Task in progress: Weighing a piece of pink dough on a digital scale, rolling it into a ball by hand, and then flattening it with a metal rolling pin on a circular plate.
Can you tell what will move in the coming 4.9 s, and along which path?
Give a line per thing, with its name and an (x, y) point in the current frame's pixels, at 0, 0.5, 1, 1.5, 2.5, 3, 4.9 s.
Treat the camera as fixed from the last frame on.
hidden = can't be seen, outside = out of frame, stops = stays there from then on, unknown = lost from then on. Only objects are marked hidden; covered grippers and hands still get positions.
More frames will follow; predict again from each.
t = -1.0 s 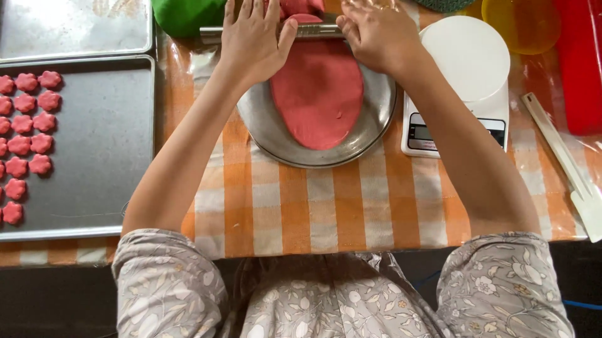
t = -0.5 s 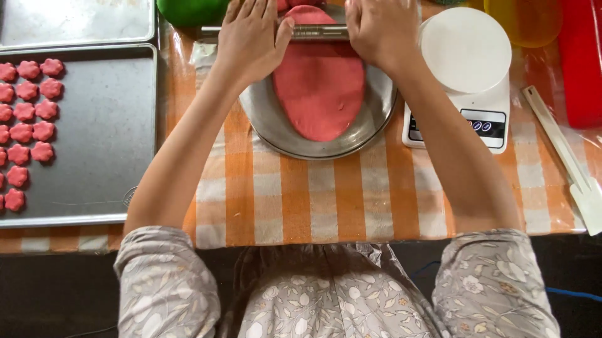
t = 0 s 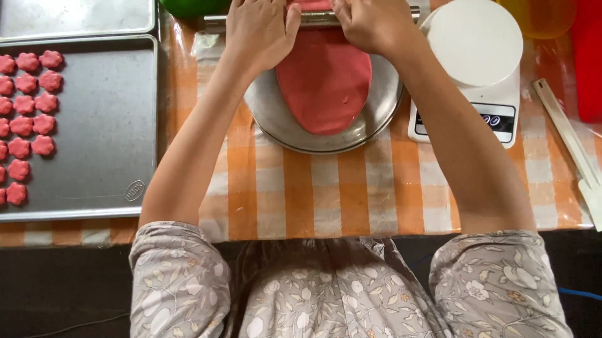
metal rolling pin: (311, 41) (311, 58) (308, 81) (307, 104) (306, 147) (307, 164) hidden

